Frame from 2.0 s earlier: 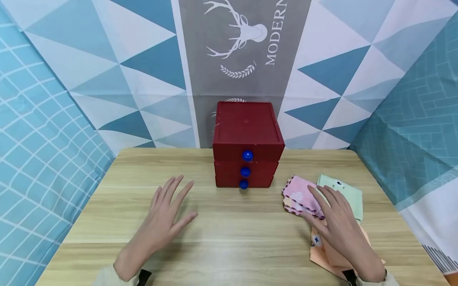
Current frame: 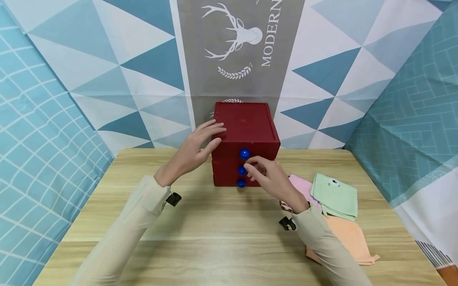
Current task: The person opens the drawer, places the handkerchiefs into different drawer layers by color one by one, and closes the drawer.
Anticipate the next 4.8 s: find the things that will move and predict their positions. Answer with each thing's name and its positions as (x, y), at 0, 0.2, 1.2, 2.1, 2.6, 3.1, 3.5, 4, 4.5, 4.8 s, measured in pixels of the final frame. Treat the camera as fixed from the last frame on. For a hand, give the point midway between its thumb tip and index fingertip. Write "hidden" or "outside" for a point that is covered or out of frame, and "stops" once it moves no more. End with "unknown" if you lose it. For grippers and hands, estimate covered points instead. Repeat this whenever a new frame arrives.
red drawer with blue knob: (245, 152) (245, 152) (246, 152) (246, 154) (247, 160) (248, 164) (248, 166) (248, 169) (249, 172) (249, 174)
right hand: (242, 168) (241, 167) (238, 157) (240, 161) (242, 168) (243, 173) (243, 177) (244, 182) (245, 188) (245, 193)

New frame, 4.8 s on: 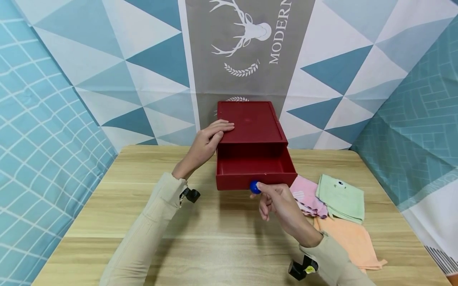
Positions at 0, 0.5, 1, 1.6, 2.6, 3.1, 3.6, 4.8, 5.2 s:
red drawer with blue knob: (255, 174) (257, 177) (259, 182) stops
light green handkerchief: (341, 197) (341, 197) (341, 197) (341, 197) (341, 197) (341, 197) (342, 196) (346, 189) (349, 183)
right hand: (251, 193) (251, 202) (255, 213) (277, 221) (355, 182) (359, 183) (353, 190) (359, 178) (364, 171)

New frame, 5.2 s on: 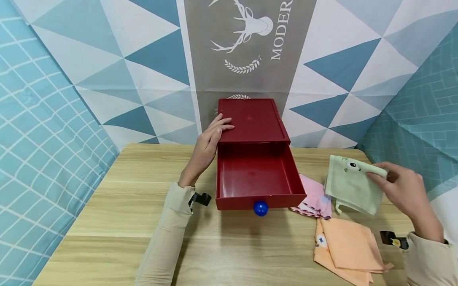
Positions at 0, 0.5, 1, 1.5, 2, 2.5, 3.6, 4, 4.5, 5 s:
light green handkerchief: (354, 184) (353, 179) (350, 172) (350, 157) (344, 151) (313, 148) (258, 164) (255, 164) (251, 170) (254, 171)
right hand: (371, 171) (374, 169) (377, 164) (377, 146) (376, 139) (344, 134) (281, 153) (277, 151) (264, 157) (267, 153)

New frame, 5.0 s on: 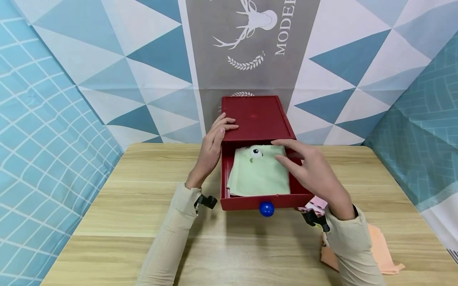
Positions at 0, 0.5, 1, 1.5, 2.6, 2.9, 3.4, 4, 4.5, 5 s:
red drawer with blue knob: (266, 200) (266, 200) (266, 200) (266, 200) (266, 193) (265, 188) (263, 178) (262, 170) (259, 163) (258, 155)
right hand: (272, 152) (281, 148) (283, 208) (260, 235) (253, 203) (250, 199) (248, 187) (246, 178) (245, 169) (244, 161)

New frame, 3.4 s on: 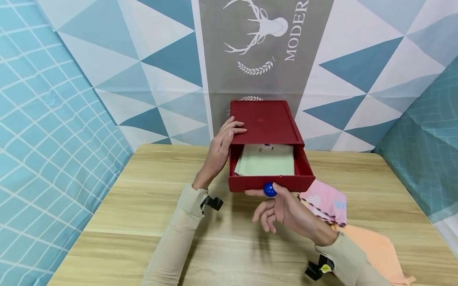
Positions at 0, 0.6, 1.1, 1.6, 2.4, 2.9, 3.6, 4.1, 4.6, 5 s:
red drawer with blue knob: (270, 181) (269, 173) (267, 166) (266, 158) (265, 152) stops
red drawer with blue knob: hidden hidden hidden (246, 174) (246, 174) (246, 174) (260, 171) (260, 171) (261, 172) (262, 175)
right hand: (255, 190) (253, 180) (253, 171) (252, 164) (253, 157) (254, 171) (250, 176) (250, 177) (255, 179) (254, 182)

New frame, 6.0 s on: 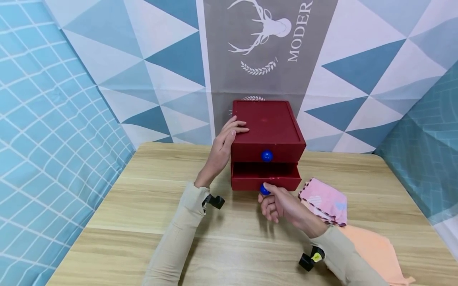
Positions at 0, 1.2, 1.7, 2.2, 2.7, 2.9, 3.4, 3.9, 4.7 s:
red drawer with blue knob: (266, 181) (269, 194) (268, 198) stops
orange handkerchief: (374, 250) (374, 250) (374, 250) (374, 250) (374, 250) (374, 250) (374, 250) (374, 250) (360, 253)
right hand: (258, 194) (262, 221) (261, 229) (260, 233) (290, 256) (310, 243) (353, 223) (366, 226) (368, 237)

